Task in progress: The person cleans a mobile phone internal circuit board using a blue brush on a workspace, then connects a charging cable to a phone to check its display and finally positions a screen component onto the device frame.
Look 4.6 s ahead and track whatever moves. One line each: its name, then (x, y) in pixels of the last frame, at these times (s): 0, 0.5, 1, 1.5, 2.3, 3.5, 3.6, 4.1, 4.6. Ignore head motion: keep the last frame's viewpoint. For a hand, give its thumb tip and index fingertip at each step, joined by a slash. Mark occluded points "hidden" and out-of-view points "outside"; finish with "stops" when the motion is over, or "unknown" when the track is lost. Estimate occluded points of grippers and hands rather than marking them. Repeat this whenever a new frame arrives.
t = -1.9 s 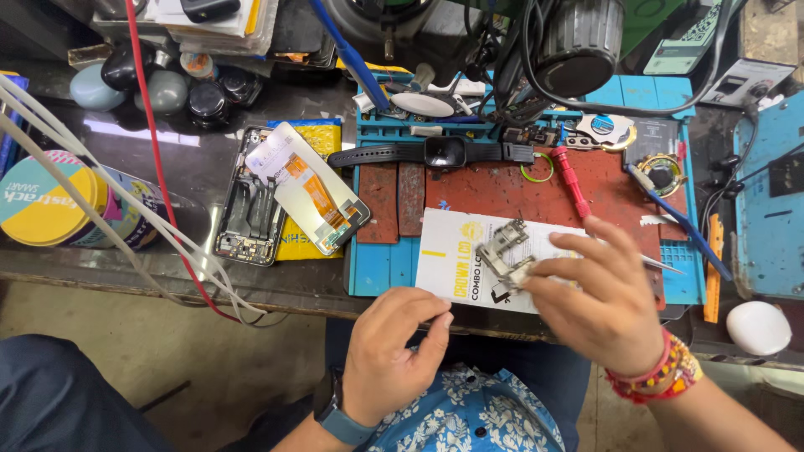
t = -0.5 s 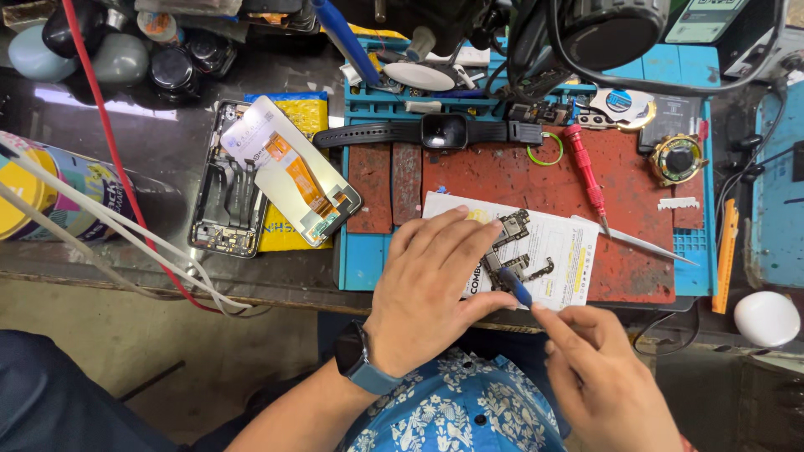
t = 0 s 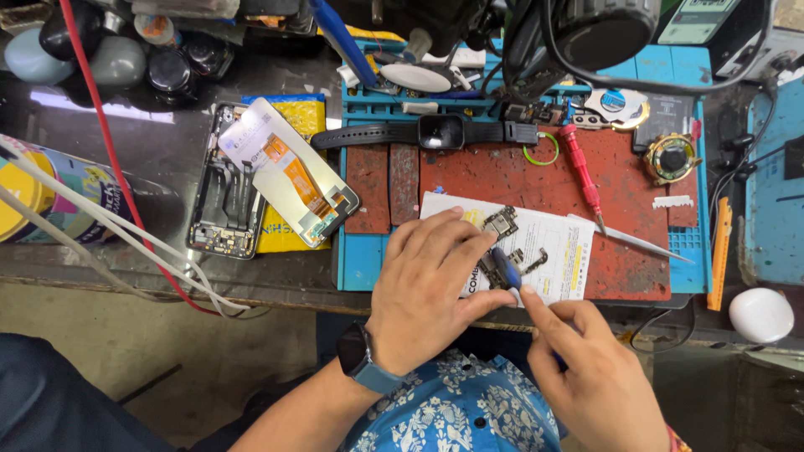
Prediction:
phone circuit board: (505, 249) (500, 259) (498, 260) (499, 261) (493, 260) (495, 263) stops
blue brush: (535, 314) (557, 318) (540, 317) (540, 331) (545, 309) (541, 308) (550, 324) (547, 311) (546, 319)
left hand: (508, 301)/(488, 235) (505, 294)/(490, 262) (508, 293)/(483, 267) (509, 292)/(494, 246) (505, 294)/(501, 261) (504, 293)/(489, 234) stops
right hand: (535, 352)/(523, 294) (555, 346)/(553, 298) (531, 346)/(532, 298) (528, 356)/(530, 303) (540, 337)/(539, 287) (535, 336)/(534, 286) (539, 347)/(538, 291) (538, 338)/(537, 289) (543, 344)/(539, 294)

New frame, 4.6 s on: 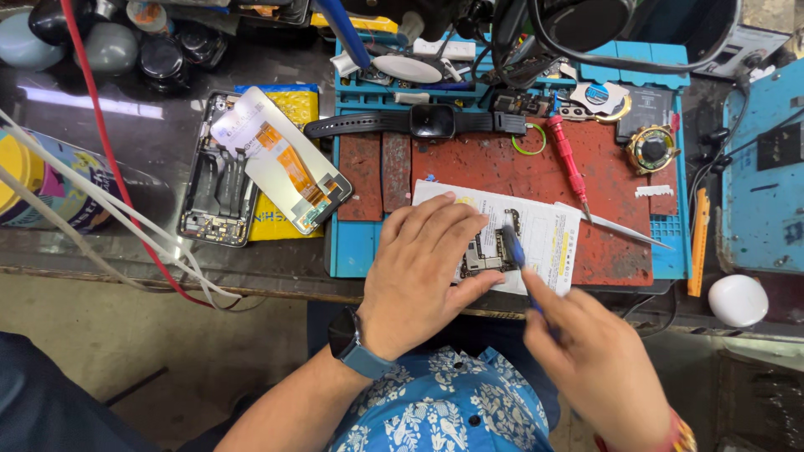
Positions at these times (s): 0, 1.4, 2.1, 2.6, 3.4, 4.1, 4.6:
phone circuit board: (486, 250) (504, 251) stops
blue brush: (535, 300) (528, 307) (520, 295) (521, 297) (540, 302) (542, 300) (562, 313)
left hand: (499, 277)/(483, 215) (482, 286)/(478, 212) (475, 276)/(479, 206) (475, 276)/(477, 204) (468, 268)/(472, 202) (462, 260)/(472, 209) (463, 261)/(476, 209)
right hand: (532, 326)/(528, 278) (521, 336)/(512, 285) (515, 325)/(505, 274) (519, 325)/(514, 275) (535, 329)/(523, 286) (538, 328)/(525, 287) (568, 341)/(552, 299)

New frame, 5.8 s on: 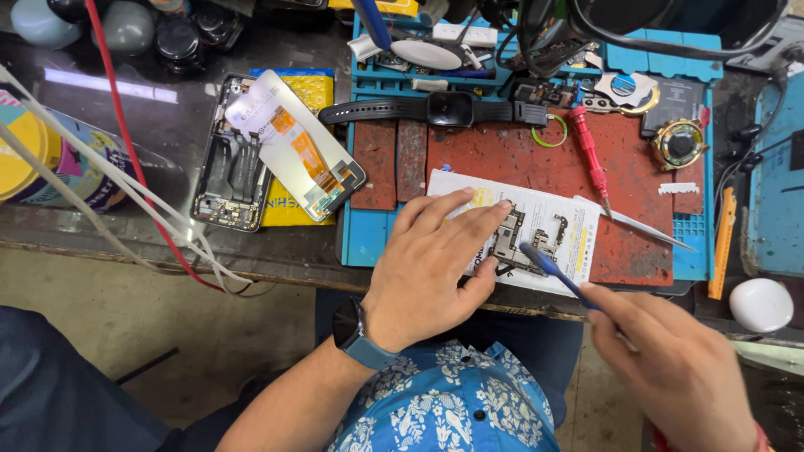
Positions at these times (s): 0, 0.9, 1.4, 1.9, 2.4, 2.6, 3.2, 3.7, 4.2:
blue brush: (589, 303) (571, 286) (585, 289) (578, 283) (601, 286) (580, 282) (610, 296) (590, 285) (595, 295)
left hand: (487, 263)/(502, 204) (479, 261)/(505, 207) (482, 268)/(509, 233) (481, 268)/(507, 232) (485, 265)/(512, 230) (488, 266)/(513, 230) (485, 264)/(512, 230) (499, 279)/(501, 245) (515, 288)/(496, 242)
right hand: (592, 324)/(585, 283) (573, 319)/(560, 279) (593, 319)/(573, 281) (585, 312)/(571, 278) (607, 315)/(585, 277) (595, 315)/(575, 276) (629, 320)/(608, 284) (590, 302)/(587, 269) (599, 312)/(598, 276)

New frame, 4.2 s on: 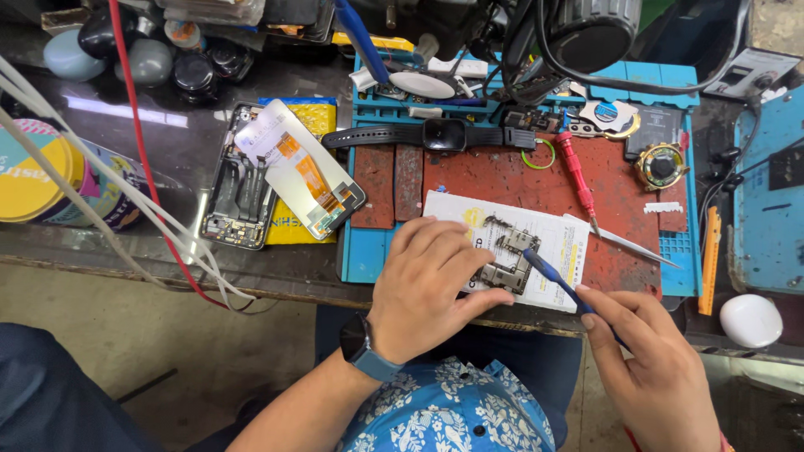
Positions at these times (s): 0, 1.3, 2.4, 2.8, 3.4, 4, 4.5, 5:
blue brush: (583, 308) (558, 309) (545, 316) (545, 305) (546, 314) (571, 329) (543, 336) (582, 314)
left hand: (506, 301)/(486, 258) (513, 297)/(507, 253) (512, 297)/(505, 255) (509, 294)/(503, 253) (511, 295)/(504, 255) (513, 296)/(501, 250) (513, 300)/(494, 249) (510, 303)/(503, 222)
right hand: (587, 323)/(584, 289) (555, 331)/(568, 279) (527, 339)/(538, 278) (532, 329)/(542, 270) (531, 334)/(540, 271) (558, 352)/(571, 289) (529, 351)/(537, 289) (598, 353)/(569, 299)

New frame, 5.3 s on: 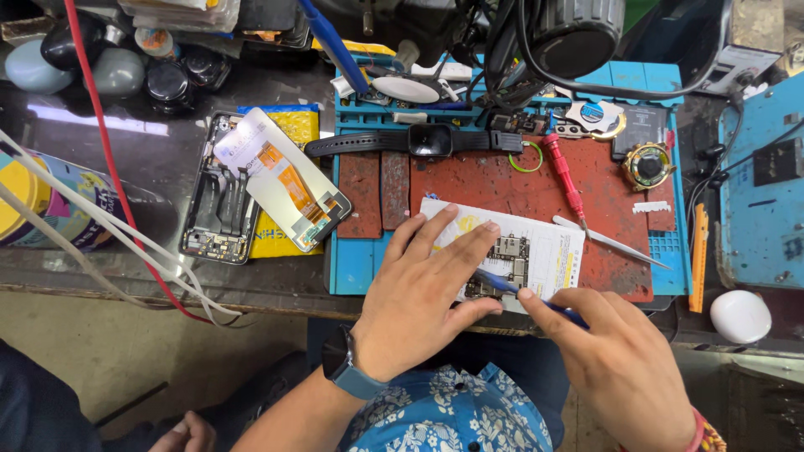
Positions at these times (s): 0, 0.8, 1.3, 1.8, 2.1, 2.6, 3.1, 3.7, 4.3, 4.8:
blue brush: (548, 305) (522, 345) (540, 324) (546, 294) (558, 283) (543, 309) (622, 349) (570, 335) (549, 309) (545, 312)
left hand: (498, 311)/(492, 227) (491, 317)/(479, 238) (498, 319)/(482, 243) (497, 324)/(487, 256) (492, 308)/(488, 259) (497, 303)/(488, 241) (498, 303)/(487, 242) (501, 305)/(483, 251) stops
right hand: (568, 343)/(528, 294) (505, 369)/(503, 312) (534, 351)/(539, 297) (539, 322)/(555, 272) (543, 312)/(559, 259) (533, 290)/(535, 226) (563, 343)/(537, 290) (560, 355)/(565, 305) (537, 328)/(540, 273) (534, 340)/(535, 282)

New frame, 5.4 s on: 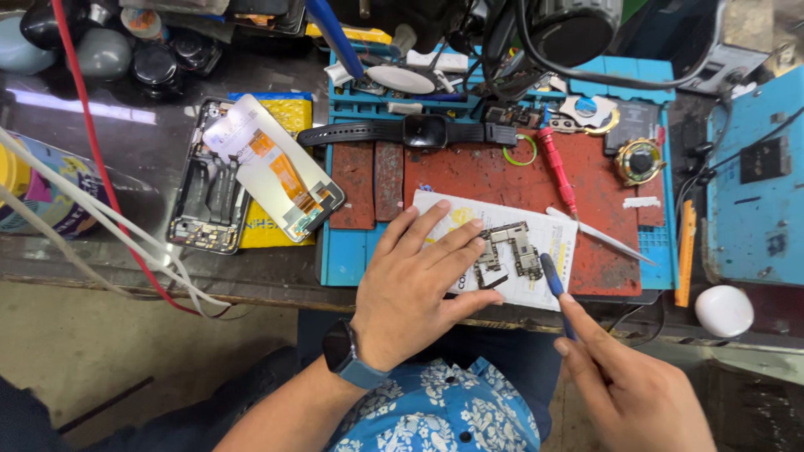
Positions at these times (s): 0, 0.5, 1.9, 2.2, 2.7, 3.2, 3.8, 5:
blue brush: (569, 328) (520, 304) (603, 251) (589, 222) (588, 238) stops
white charging cable: (93, 213) (93, 213) (93, 213) (93, 213) (74, 212) (110, 226) outside (309, 232)
left hand: (494, 300)/(478, 242) (498, 298)/(481, 225) (501, 327)/(489, 233) (317, 298)/(299, 290) (199, 306)/(190, 312) (246, 322)/(222, 307) outside outside
right hand: (558, 352)/(562, 294) (511, 332)/(512, 276) (587, 273)/(607, 221) (585, 252)/(610, 206) (557, 306)/(566, 284) (332, 390)/(305, 360) (304, 419)/(285, 399) (525, 369)/(526, 354)

